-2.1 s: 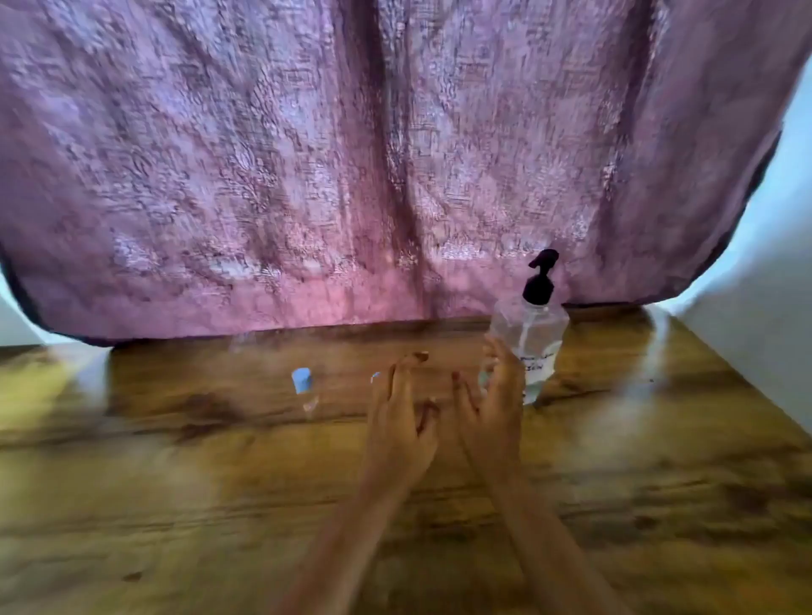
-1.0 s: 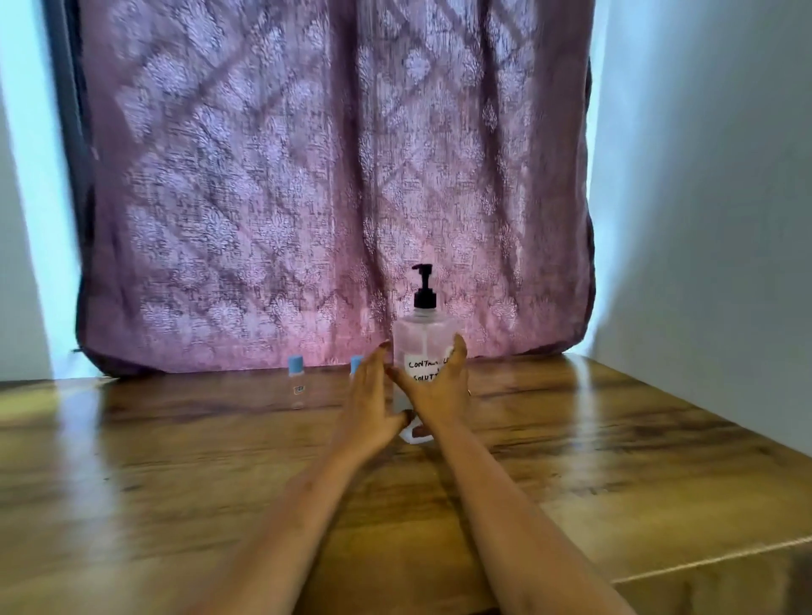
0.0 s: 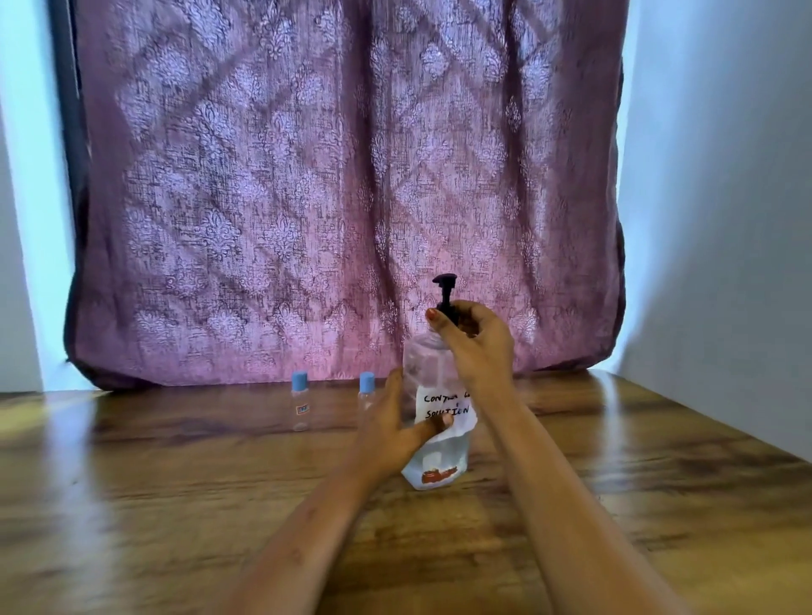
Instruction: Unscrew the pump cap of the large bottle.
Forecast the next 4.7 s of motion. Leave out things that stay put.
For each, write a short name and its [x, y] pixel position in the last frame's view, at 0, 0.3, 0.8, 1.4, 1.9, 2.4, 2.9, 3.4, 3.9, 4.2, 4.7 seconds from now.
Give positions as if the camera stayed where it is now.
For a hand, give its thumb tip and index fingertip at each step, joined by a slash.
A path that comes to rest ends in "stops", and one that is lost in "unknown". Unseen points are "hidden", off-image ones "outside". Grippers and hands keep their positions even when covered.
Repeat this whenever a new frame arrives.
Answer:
large clear labeled bottle: [436, 408] [440, 412] [440, 417] [431, 421] stops
black pump cap with tube: [447, 314] [442, 317] [444, 316] [435, 317] [432, 317] [431, 317] [430, 316] [428, 316] [429, 313] [429, 314] [443, 277]
left hand: [455, 413]/[428, 368] [445, 422]/[431, 376] [459, 431]/[435, 382] [450, 428]/[433, 389] stops
right hand: [429, 312]/[440, 305] [440, 315]/[437, 306] [432, 324]/[439, 311] [419, 325]/[431, 306] [419, 322]/[434, 307] [417, 323]/[425, 307] [421, 319]/[426, 305] [431, 315]/[436, 301] [426, 317]/[426, 304] [429, 318]/[424, 303] [438, 285]/[434, 269]

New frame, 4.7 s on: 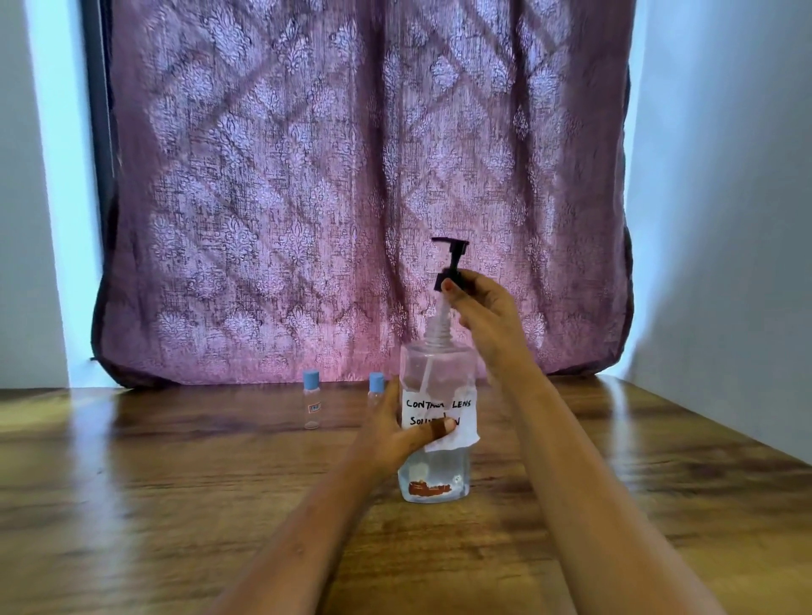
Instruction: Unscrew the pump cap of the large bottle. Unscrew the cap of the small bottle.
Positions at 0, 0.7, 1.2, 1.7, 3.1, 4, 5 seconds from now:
large clear labeled bottle: [436, 416] [438, 412] [437, 410] [438, 407] [442, 397] [475, 390] [475, 390]
black pump cap with tube: [450, 280] [499, 192] [550, 143] [548, 306] [513, 452] stops
left hand: [457, 425]/[440, 388] [462, 417]/[420, 376] [457, 413]/[407, 370] [451, 418]/[400, 366] [422, 426]/[408, 375] [390, 422]/[385, 396] [370, 425]/[362, 391]
right hand: [446, 288]/[442, 273] [483, 207]/[488, 184] [524, 166]/[533, 140] [520, 326]/[536, 293] [455, 441]/[451, 383] [469, 344]/[538, 295] [356, 420]/[364, 403]

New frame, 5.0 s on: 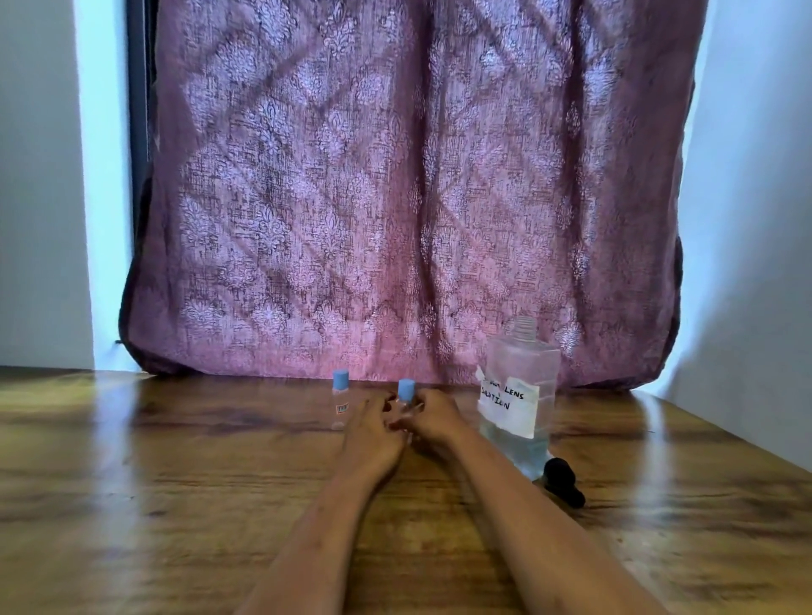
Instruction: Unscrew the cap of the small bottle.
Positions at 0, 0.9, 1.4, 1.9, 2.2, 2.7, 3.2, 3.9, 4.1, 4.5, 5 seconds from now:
small clear bottle: [406, 415] [418, 448] stops
small blue screw cap: [406, 389] [421, 411] [425, 411] [424, 411] [422, 415] [424, 412] stops
left hand: [402, 431]/[394, 394] [419, 458]/[421, 427] [431, 447]/[427, 433] [423, 452]/[429, 439] [422, 459]/[427, 407] [423, 451]/[423, 430] [426, 452]/[421, 425] stops
right hand: [386, 425]/[394, 406] [408, 417]/[417, 406] [416, 413]/[417, 409] [415, 418]/[401, 400] [384, 418]/[383, 401] [404, 412]/[409, 406] [395, 417]/[397, 394] [401, 416]/[406, 400] [406, 415]/[409, 404] [419, 415]/[395, 403] [405, 417]/[406, 403]

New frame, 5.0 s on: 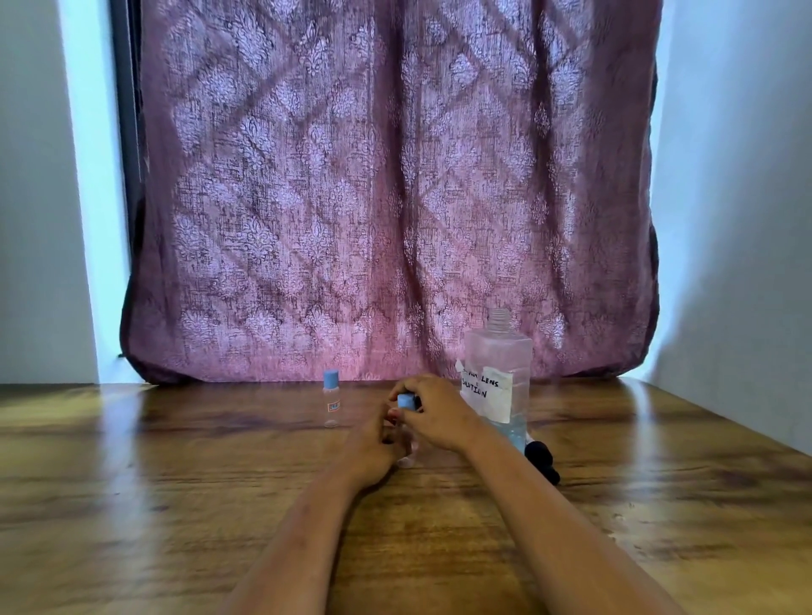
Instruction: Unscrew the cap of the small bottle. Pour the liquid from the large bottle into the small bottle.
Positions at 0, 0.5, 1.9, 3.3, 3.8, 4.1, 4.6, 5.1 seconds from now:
small blue screw cap: [406, 401] [397, 391] [353, 428] [310, 439] stops
left hand: [407, 446]/[405, 413] [411, 445]/[406, 419] [362, 434]/[356, 427] [392, 431]/[392, 398] [412, 439]/[409, 415] [407, 439]/[402, 421] [412, 435]/[402, 423] [414, 432]/[403, 407]
right hand: [389, 410]/[390, 397] [383, 399]/[376, 388] [390, 408]/[399, 387] [387, 424]/[392, 411] [388, 415]/[397, 406] [450, 330]/[452, 321] [463, 349]/[508, 323] [442, 369]/[469, 326]

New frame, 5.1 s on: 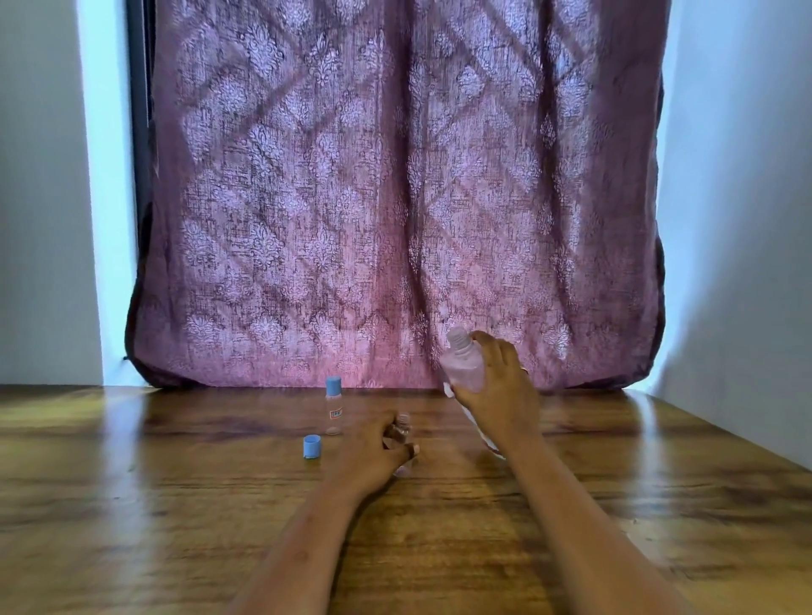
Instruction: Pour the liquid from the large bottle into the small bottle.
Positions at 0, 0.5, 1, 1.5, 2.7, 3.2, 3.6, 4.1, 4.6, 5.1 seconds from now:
large clear labeled bottle: [486, 393] [481, 404] [477, 413] [477, 418] [473, 412] stops
left hand: [417, 442]/[406, 415] [413, 440]/[401, 412] [406, 438]/[386, 407] [405, 438]/[392, 413] [406, 438]/[393, 414] stops
right hand: [446, 378]/[473, 335] [437, 408]/[443, 354] [437, 423]/[428, 374] [437, 427]/[424, 380] [452, 440]/[422, 398] [453, 432]/[419, 396] stops

